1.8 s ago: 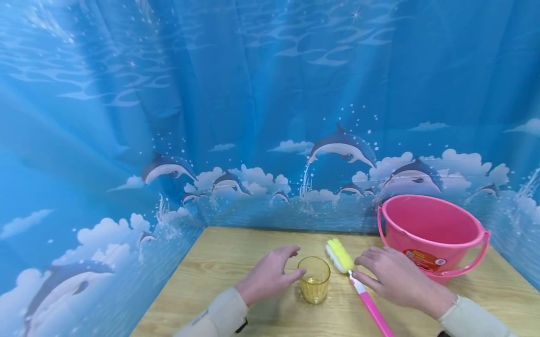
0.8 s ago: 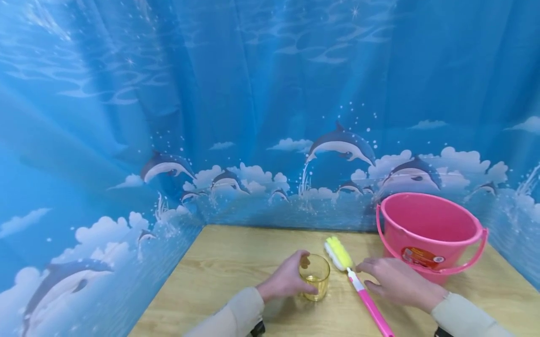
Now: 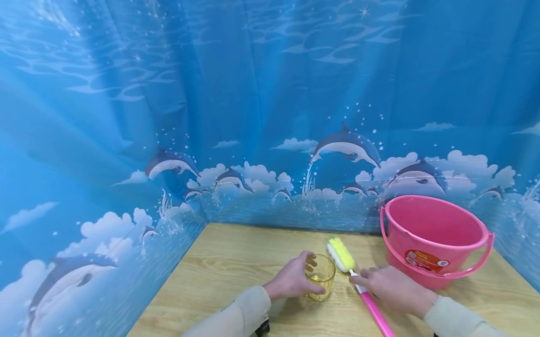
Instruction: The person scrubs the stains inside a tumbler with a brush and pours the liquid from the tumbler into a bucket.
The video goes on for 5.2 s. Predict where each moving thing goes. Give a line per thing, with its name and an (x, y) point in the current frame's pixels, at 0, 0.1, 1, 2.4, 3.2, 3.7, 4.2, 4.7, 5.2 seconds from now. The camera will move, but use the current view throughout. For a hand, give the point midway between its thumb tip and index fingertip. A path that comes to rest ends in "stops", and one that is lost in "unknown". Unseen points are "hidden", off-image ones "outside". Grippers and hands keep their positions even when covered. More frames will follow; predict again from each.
pink-handled sponge brush: (359, 284) (360, 284) (357, 284) (359, 255) (341, 247) (332, 244) stops
right hand: (358, 288) (359, 289) (358, 293) (350, 259) (336, 245) (326, 243) (323, 245) stops

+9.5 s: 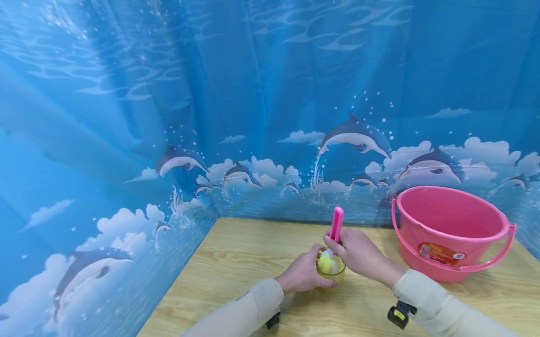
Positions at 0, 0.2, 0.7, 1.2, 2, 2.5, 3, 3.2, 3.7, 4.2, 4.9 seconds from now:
pink-handled sponge brush: (333, 242) (332, 243) (332, 248) (335, 247) (333, 246) (333, 242) (336, 238) (336, 239) (338, 241) (345, 236) (343, 240)
right hand: (324, 243) (324, 244) (325, 252) (328, 248) (327, 251) (327, 249) (327, 240) (327, 241) (329, 243) (337, 234) (333, 240)

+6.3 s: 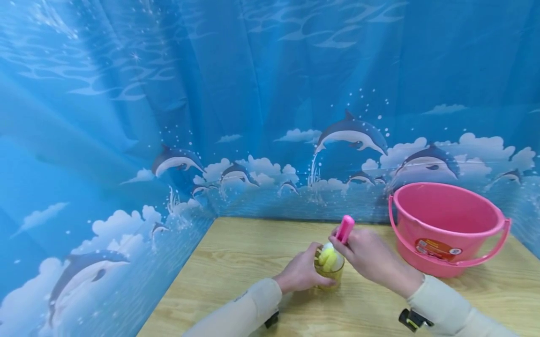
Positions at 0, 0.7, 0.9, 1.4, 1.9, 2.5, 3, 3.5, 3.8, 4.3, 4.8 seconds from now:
pink-handled sponge brush: (337, 243) (333, 252) (334, 251) (334, 244) (341, 237) (334, 232) (336, 231) (339, 230) (334, 231) (323, 238) (328, 235)
right hand: (330, 241) (326, 253) (325, 255) (327, 250) (331, 241) (330, 238) (331, 236) (333, 234) (328, 237) (318, 243) (322, 242)

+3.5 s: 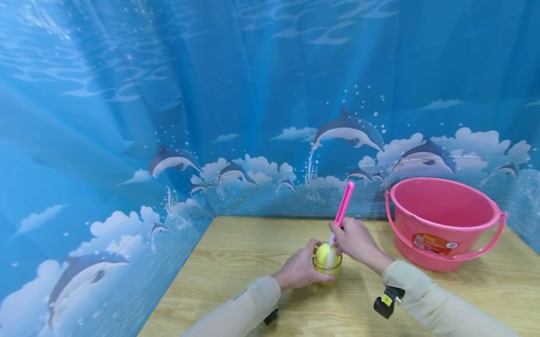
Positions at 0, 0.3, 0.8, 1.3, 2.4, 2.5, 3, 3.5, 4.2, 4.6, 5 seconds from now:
pink-handled sponge brush: (337, 227) (331, 228) (321, 236) (325, 232) (325, 236) (327, 235) (331, 237) (331, 234) stops
right hand: (330, 231) (325, 235) (315, 241) (319, 240) (320, 245) (321, 243) (326, 244) (327, 239) stops

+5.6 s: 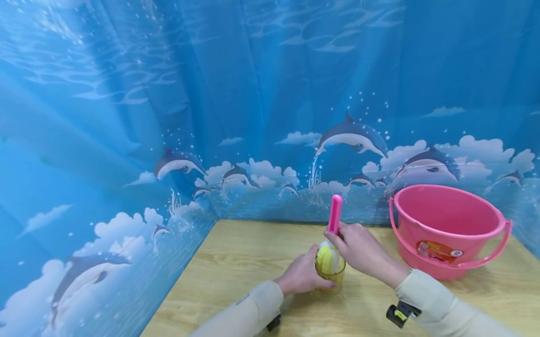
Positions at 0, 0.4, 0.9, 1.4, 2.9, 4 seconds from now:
pink-handled sponge brush: (332, 235) (338, 236) (340, 239) (341, 240) (345, 238) (339, 242)

